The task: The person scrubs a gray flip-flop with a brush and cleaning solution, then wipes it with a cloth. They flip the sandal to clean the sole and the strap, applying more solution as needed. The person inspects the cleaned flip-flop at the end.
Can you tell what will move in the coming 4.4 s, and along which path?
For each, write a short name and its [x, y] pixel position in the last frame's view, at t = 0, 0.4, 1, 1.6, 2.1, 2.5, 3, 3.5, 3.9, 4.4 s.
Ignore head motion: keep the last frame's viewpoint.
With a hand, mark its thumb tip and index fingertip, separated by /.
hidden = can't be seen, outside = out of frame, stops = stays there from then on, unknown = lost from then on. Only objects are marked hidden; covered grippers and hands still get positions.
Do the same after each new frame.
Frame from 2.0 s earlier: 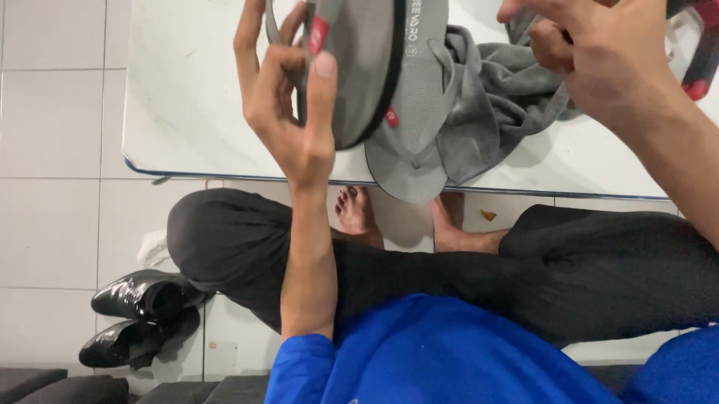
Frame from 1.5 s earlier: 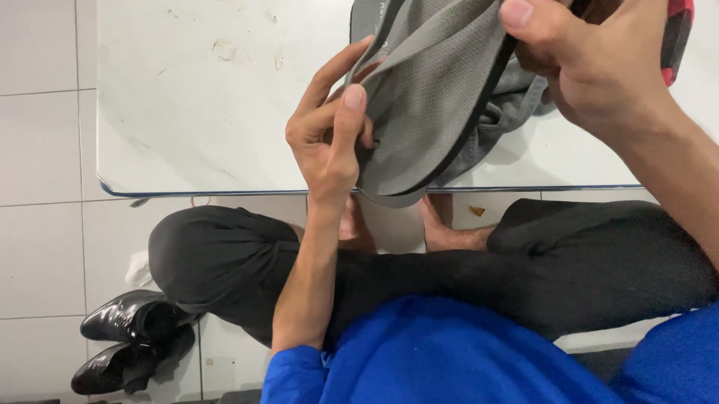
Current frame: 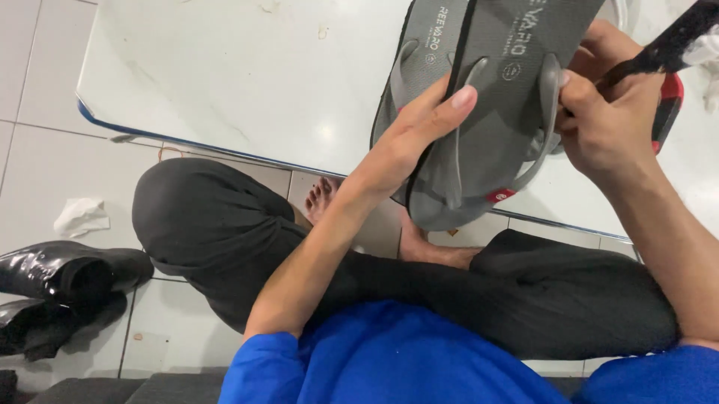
gray flip-flop: [500, 95] [499, 104] [473, 94] [461, 90] [468, 102] [470, 83] [433, 77] [444, 67] [433, 58] [454, 59]
black toothbrush: [640, 62] [636, 54] [573, 52] [538, 75] [550, 69] [591, 66] [569, 51] [572, 30] [593, 48] [577, 90]
left hand: [459, 101]/[487, 77] [449, 105]/[489, 84] [476, 120]/[482, 98] [474, 127]/[474, 97] [448, 106]/[464, 114] [488, 117]/[438, 93] [453, 100]/[440, 105] [461, 91]/[438, 98] [444, 88]/[423, 92] [469, 83]/[448, 81]
right hand: [553, 80]/[543, 34] [552, 75]/[539, 45] [539, 100]/[531, 76] [498, 130]/[498, 112] [507, 127]/[503, 115] [510, 126]/[510, 115] [502, 100]/[497, 98] [492, 59]/[505, 64] [602, 75]/[576, 71] [713, 26]/outside

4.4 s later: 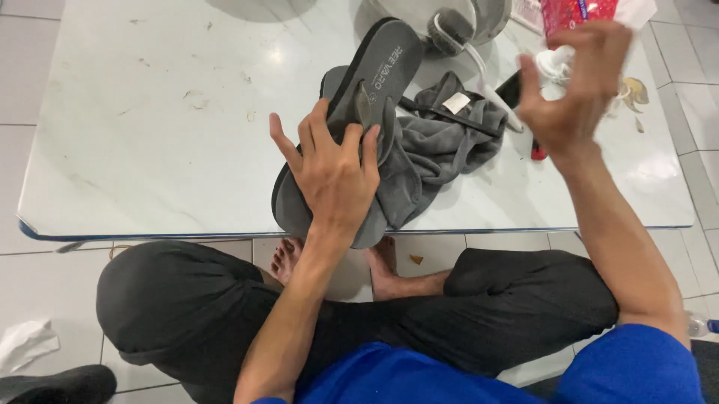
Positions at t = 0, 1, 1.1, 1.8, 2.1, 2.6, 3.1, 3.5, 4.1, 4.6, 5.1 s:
gray flip-flop: [357, 112] [372, 117] [372, 118] [373, 120] [376, 116] [382, 109] [383, 121] [385, 123] [387, 115] stops
black toothbrush: [449, 116] [449, 116] [449, 116] [449, 116] [449, 116] [449, 116] [488, 105] [550, 67] outside [489, 12] [471, 60]
black bottle with white pump: [530, 76] [436, 128] [434, 128] [545, 47] [571, 49] [544, 47] [544, 47] [544, 47] [544, 47] [544, 47] hidden
left hand: [375, 127]/[358, 129] [394, 134]/[378, 143] [392, 132]/[378, 141] [391, 140]/[378, 139] [394, 137]/[384, 135] [402, 135]/[391, 137] [405, 138]/[393, 137] stops
right hand: [521, 59]/[540, 52] [420, 129]/[402, 95] [419, 130]/[399, 97] [519, 34]/outside [555, 46]/[614, 13] [526, 30]/outside [509, 106]/[500, 95] [567, 44]/[572, 42] outside [505, 10]/[497, 2] [488, 50]/[481, 53]

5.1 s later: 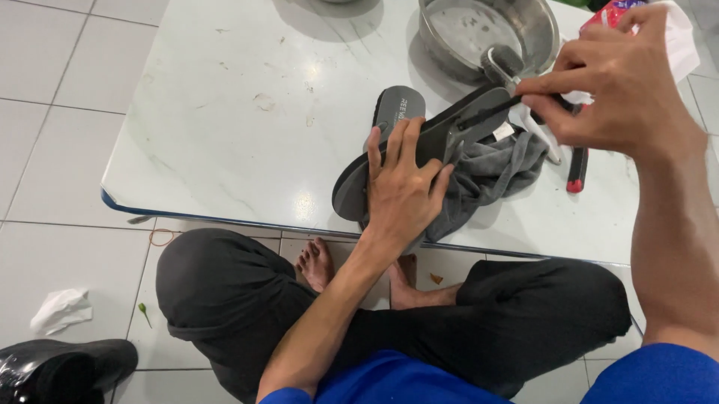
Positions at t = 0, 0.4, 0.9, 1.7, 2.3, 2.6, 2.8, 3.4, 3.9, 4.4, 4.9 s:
gray flip-flop: [430, 140] [433, 138] [434, 139] [431, 147] [430, 152] [425, 148] stops
black toothbrush: [515, 101] [511, 114] [518, 106] [506, 124] [499, 132] [502, 124] [498, 129] [494, 132] [496, 141] [482, 139] [480, 146]
left hand: [448, 166]/[435, 164] [447, 173]/[438, 167] [445, 181]/[437, 173] [441, 184]/[433, 178] [439, 183]/[432, 177] [438, 183]/[430, 178] [437, 184]/[430, 178] [434, 187]/[431, 178] [433, 190]/[428, 183] stops
right hand: [532, 94]/[525, 95] [526, 106]/[519, 111] [528, 115]/[519, 120] [520, 124]/[508, 125] [509, 128]/[500, 130] [514, 127]/[502, 129] [514, 121]/[501, 127] [507, 135]/[499, 139] [511, 143]/[496, 146] [496, 136]/[489, 140] [502, 132]/[491, 138]

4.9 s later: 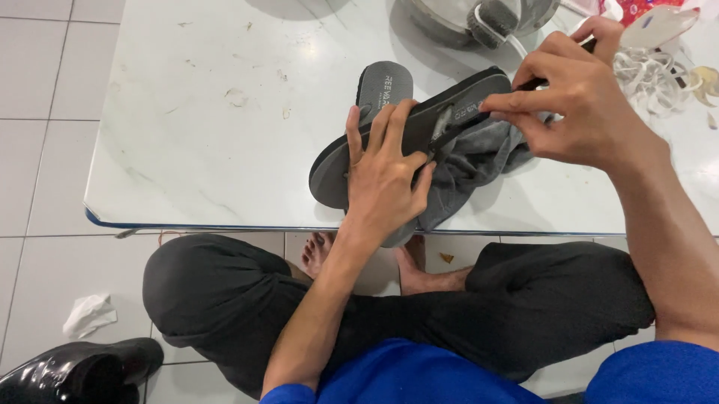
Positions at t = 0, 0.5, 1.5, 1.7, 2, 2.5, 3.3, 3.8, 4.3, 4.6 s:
gray flip-flop: [418, 129] [416, 128] [424, 131] [423, 130] [423, 131] [416, 131] [371, 111] [396, 128] [396, 126] [404, 129]
black toothbrush: [485, 113] [493, 97] [506, 91] [505, 89] [494, 115] [496, 97] [483, 97] [474, 97] [471, 99] [468, 108]
gray cloth: [474, 157] [474, 157] [474, 157] [474, 157] [474, 157] [474, 157] [490, 117] [468, 156] stops
left hand: [430, 166]/[424, 157] [431, 163]/[422, 158] [434, 167]/[423, 165] [434, 168]/[422, 167] [434, 167]/[420, 167] [429, 168]/[416, 162] [390, 140]/[385, 136] [407, 161]/[399, 160] [407, 163]/[400, 162] [408, 167]/[402, 167]
right hand: [512, 94]/[497, 102] [517, 76]/[509, 85] [519, 90]/[504, 95] [513, 87]/[503, 99] [516, 91]/[502, 98] [524, 81]/[511, 88] [545, 127]/[555, 90] [475, 104]/[465, 88] [472, 108]/[465, 97] [468, 109]/[463, 104]

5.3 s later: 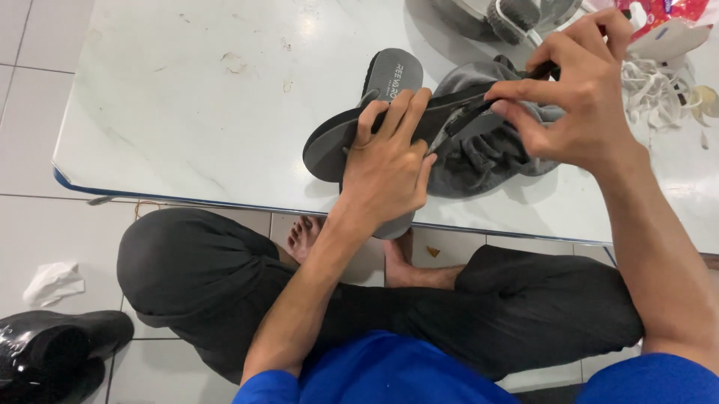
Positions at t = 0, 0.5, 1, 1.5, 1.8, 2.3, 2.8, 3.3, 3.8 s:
gray flip-flop: [425, 118] [426, 119] [427, 119] [429, 120] [427, 122] [427, 117] [420, 115] [420, 98] [433, 86]
black toothbrush: [494, 99] [496, 97] [494, 98] [504, 92] [501, 98] [501, 90] [502, 83] [484, 81] [469, 94]
left hand: [427, 159]/[410, 154] [426, 162]/[412, 154] [426, 161]/[413, 154] [426, 164]/[414, 153] [425, 165]/[413, 154] [427, 161]/[417, 150] [425, 155]/[414, 141] [426, 143]/[417, 134] [432, 129]/[438, 119]
right hand: [491, 108]/[486, 103] [491, 108]/[487, 99] [493, 105]/[489, 99] [502, 99]/[497, 94] [500, 101]/[497, 96] [502, 98]/[498, 89] [517, 84]/[515, 76] [506, 87]/[509, 84] [491, 101]/[482, 90]

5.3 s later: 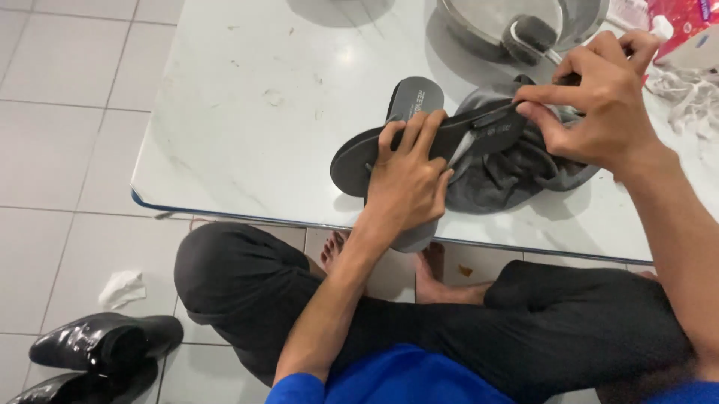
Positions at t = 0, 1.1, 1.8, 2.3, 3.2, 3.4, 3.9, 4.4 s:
gray flip-flop: [442, 137] [447, 121] [444, 127] [449, 123] [445, 127] stops
black toothbrush: [517, 105] [518, 100] [500, 118] [529, 89] [502, 118] [505, 109] [500, 107] [512, 97]
left hand: [444, 176]/[433, 170] [451, 157]/[433, 151] [447, 159]/[433, 154] [437, 159]/[435, 151] [443, 164]/[432, 157] stops
right hand: [529, 104]/[525, 99] [529, 99]/[523, 94] [506, 115]/[505, 112] [549, 90]/[538, 86] [507, 121]/[504, 116] [516, 111]/[516, 102] [508, 106]/[504, 101] [515, 103]/[509, 95]

